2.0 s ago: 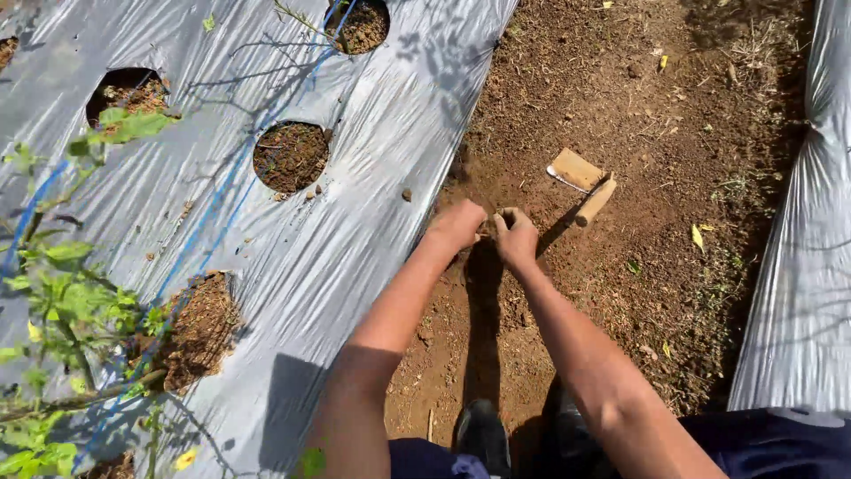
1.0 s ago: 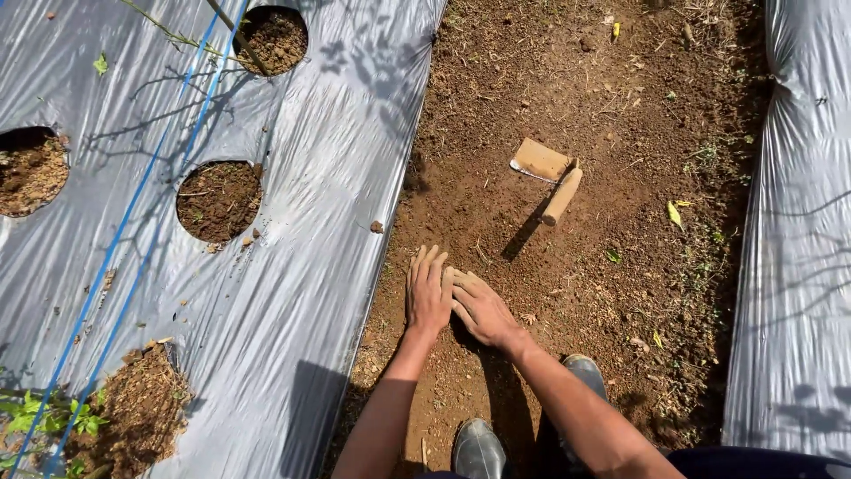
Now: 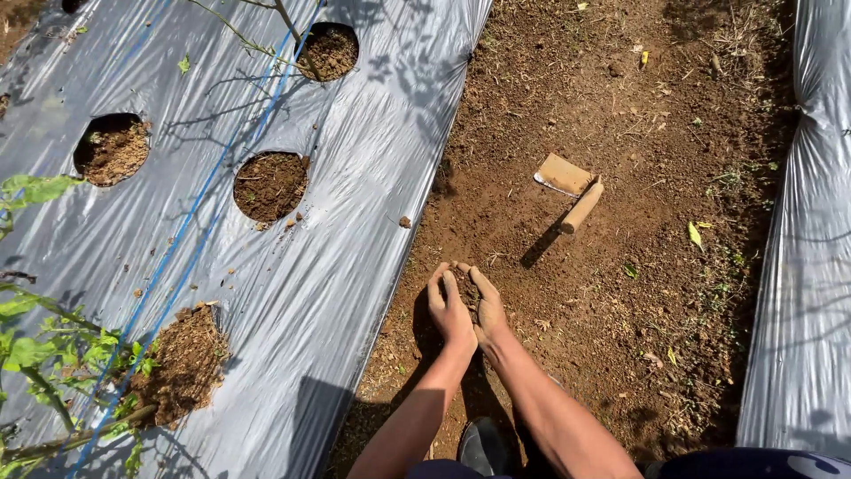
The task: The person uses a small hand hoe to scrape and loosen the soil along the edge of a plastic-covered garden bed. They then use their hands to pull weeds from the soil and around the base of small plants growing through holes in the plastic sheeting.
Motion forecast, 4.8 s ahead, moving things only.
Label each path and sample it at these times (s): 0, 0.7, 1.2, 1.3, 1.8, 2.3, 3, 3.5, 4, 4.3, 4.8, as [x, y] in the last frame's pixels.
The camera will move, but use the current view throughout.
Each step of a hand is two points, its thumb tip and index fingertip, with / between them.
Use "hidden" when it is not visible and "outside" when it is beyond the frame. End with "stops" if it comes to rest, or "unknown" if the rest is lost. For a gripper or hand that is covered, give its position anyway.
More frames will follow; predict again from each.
handful of brown soil: [465, 291] [300, 195] [278, 189] [273, 188] [250, 183] [249, 191] [244, 177] [253, 182] [250, 184] [249, 186] [266, 178]
left hand: [447, 272]/[444, 265] [261, 177]/[273, 194] [213, 142]/[228, 158] [214, 156]/[222, 167] [242, 209]/[225, 201] [265, 224]/[245, 209] [234, 227]/[235, 226] [262, 229]/[246, 213] [241, 221]/[239, 221] [246, 222]/[242, 222] [248, 221]/[248, 227]
right hand: [458, 283]/[453, 269] [274, 183]/[276, 183] [211, 154]/[220, 163] [209, 153]/[221, 165] [190, 188]/[243, 191] [216, 197]/[217, 187] [273, 264]/[227, 199] [261, 190]/[236, 173] [250, 199]/[223, 186] [256, 192]/[226, 169] [264, 204]/[264, 158]

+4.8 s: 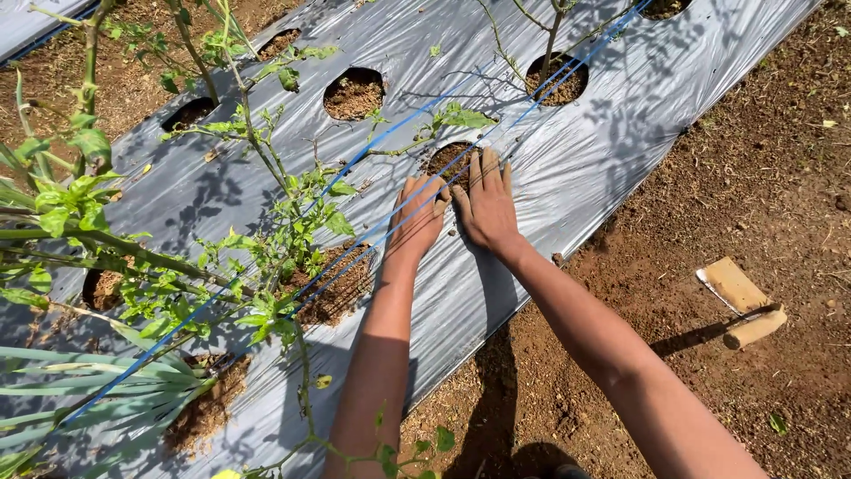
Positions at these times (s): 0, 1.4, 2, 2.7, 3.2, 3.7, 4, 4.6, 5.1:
small hand hoe with wooden handle: [743, 302] [743, 302] [756, 304] outside outside outside [845, 388] outside outside
left hand: [441, 198]/[442, 203] [523, 191]/[508, 155] [621, 385]/[641, 365] [683, 357]/[692, 337] [722, 348]/[741, 312] [701, 345]/[725, 312] [704, 346]/[716, 315] [695, 347]/[720, 314] [692, 345]/[721, 311]
right hand: [452, 190]/[470, 152] [777, 331]/[800, 338] [773, 312]/[768, 317] outside outside outside outside/[825, 437] outside outside/[829, 414]

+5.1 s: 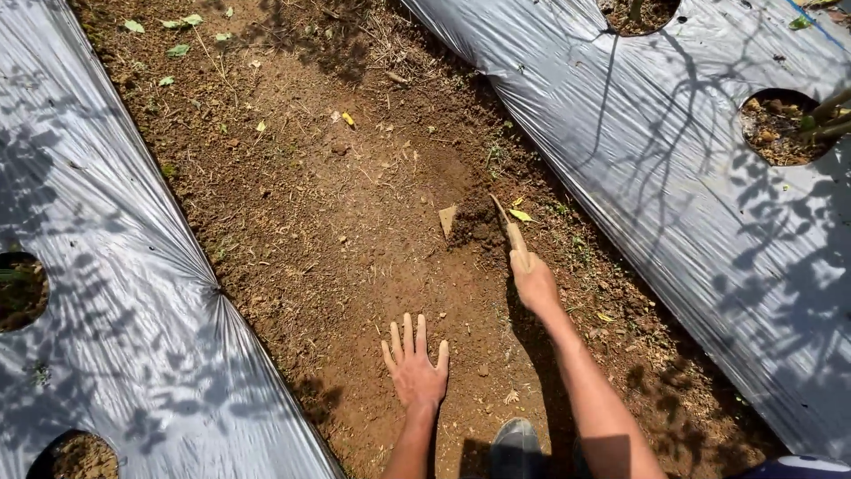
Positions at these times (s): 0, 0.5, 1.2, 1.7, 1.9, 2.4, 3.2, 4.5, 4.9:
small hand hoe with wooden handle: [488, 222] [453, 143] [507, 231] [417, 146] [409, 170] [466, 234] [396, 210] [431, 254] [431, 147]
left hand: [447, 344]/[419, 316] [449, 344]/[420, 318] [452, 342]/[421, 315] [466, 320]/[443, 290] [461, 316]/[438, 287] [460, 317]/[433, 288] [454, 314]/[427, 285] [451, 315]/[431, 295] [454, 316]/[434, 291]
right hand: [515, 251]/[515, 273] [475, 154]/[477, 133] [532, 274]/[537, 297] [434, 158]/[437, 173] [427, 185]/[432, 202] [509, 261]/[519, 278] [431, 225]/[439, 237] [483, 268]/[488, 271] [447, 161]/[449, 181]

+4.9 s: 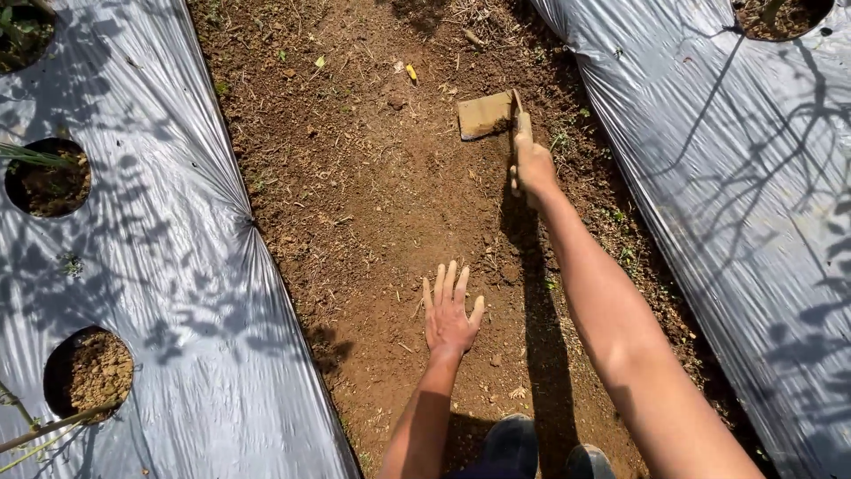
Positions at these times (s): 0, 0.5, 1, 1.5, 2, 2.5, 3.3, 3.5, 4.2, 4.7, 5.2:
small hand hoe with wooden handle: [500, 118] [537, 198] [541, 152] [566, 236] [580, 200] [567, 284] [568, 267] [563, 284] [559, 297] [588, 280] [542, 172]
left hand: [481, 299]/[465, 270] [484, 301]/[468, 270] [486, 301]/[469, 271] [494, 307]/[473, 271] [532, 319]/[501, 270] [531, 324]/[501, 269] [532, 323]/[499, 268] [526, 324]/[499, 269] [529, 328]/[497, 271] [501, 311]/[499, 270] [528, 319]/[492, 267]
right hand: [514, 137]/[509, 159] [558, 243]/[557, 252] [551, 187]/[550, 208] [572, 279]/[562, 288] [591, 233]/[577, 245] [548, 334]/[534, 339] [544, 322]/[536, 331] [542, 339]/[529, 344] [530, 350]/[524, 355] [541, 314]/[553, 332] [543, 208]/[534, 223]

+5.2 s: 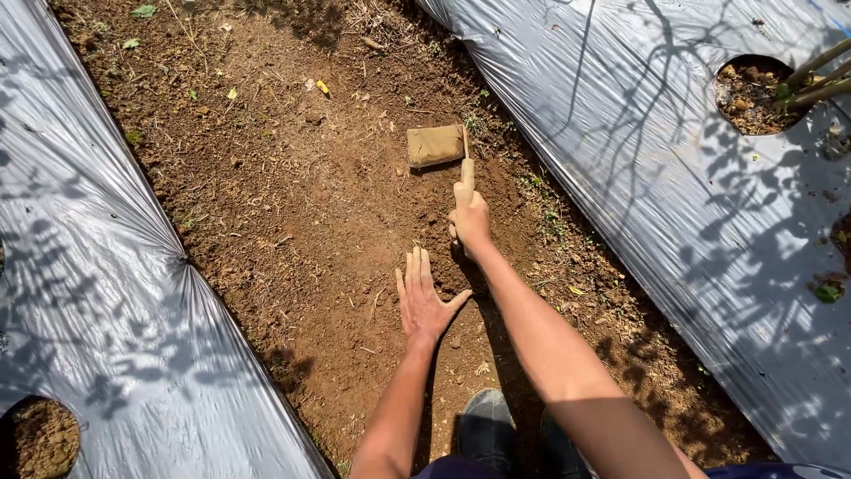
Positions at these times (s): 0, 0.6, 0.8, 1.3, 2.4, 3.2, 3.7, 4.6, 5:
small hand hoe with wooden handle: [449, 150] [458, 230] [451, 160] [463, 233] [465, 238] [439, 251] [442, 165] [469, 162] [487, 242]
left hand: [470, 292]/[425, 250] [463, 288]/[414, 249] [465, 290]/[418, 251] [466, 289]/[413, 251] [418, 299]/[390, 283] [455, 318]/[404, 290] [476, 313]/[425, 273] [470, 301]/[420, 263] [468, 301]/[420, 264]
right hand: [457, 184]/[456, 200] [481, 284]/[485, 297] [470, 200]/[467, 214] [483, 279]/[482, 293] [513, 270]/[514, 281] [478, 249]/[497, 258] [463, 180]/[462, 207] [485, 196]/[484, 216] [495, 289]/[491, 301]

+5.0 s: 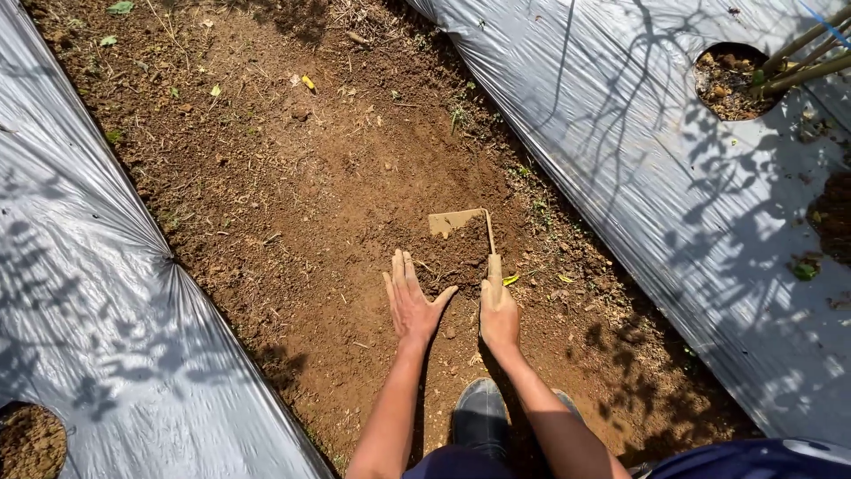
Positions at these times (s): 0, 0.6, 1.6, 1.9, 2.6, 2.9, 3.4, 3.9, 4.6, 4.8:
small hand hoe with wooden handle: [475, 230] [519, 247] [465, 226] [428, 161] [437, 160] stops
left hand: [457, 289]/[408, 254] [462, 305]/[417, 256] [463, 297]/[412, 237] [463, 285]/[418, 224] [416, 232]/[413, 216] [416, 193]/[396, 175] [401, 204]/[397, 192] [401, 182]/[382, 171] [402, 178]/[394, 168] [405, 178]/[407, 170]
right hand: [483, 273]/[479, 287] [485, 296]/[482, 303] [483, 284]/[488, 297] [452, 205]/[464, 217] [430, 229]/[428, 214] [419, 212]/[420, 191] [419, 246]/[406, 203] [423, 189]/[436, 162] [418, 190]/[413, 169] [426, 178]/[421, 163]

